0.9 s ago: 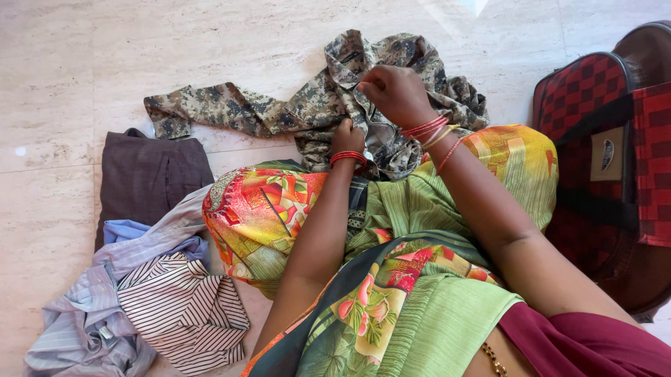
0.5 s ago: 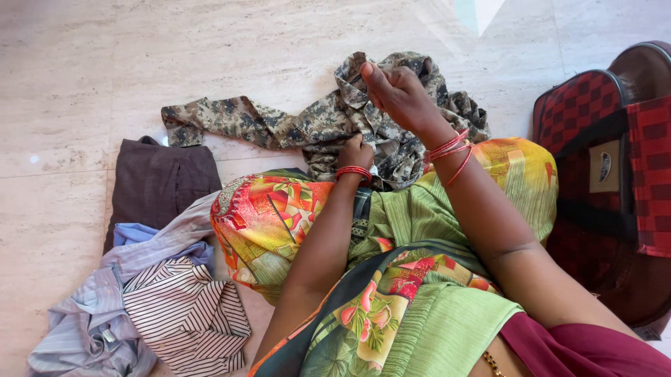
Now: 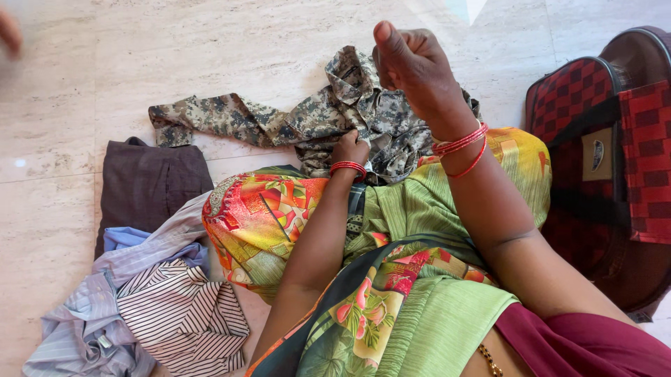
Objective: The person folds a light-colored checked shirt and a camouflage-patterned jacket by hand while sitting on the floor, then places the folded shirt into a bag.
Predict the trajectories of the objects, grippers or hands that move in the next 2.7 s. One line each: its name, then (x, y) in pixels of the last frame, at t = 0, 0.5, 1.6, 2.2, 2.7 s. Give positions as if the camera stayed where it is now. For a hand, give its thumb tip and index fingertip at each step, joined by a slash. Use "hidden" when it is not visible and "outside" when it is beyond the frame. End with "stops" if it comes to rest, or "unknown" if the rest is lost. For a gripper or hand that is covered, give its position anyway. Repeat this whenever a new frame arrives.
right hand: (379, 35)/(401, 77) (359, 124)/(369, 121) (366, 135)/(378, 133) stops

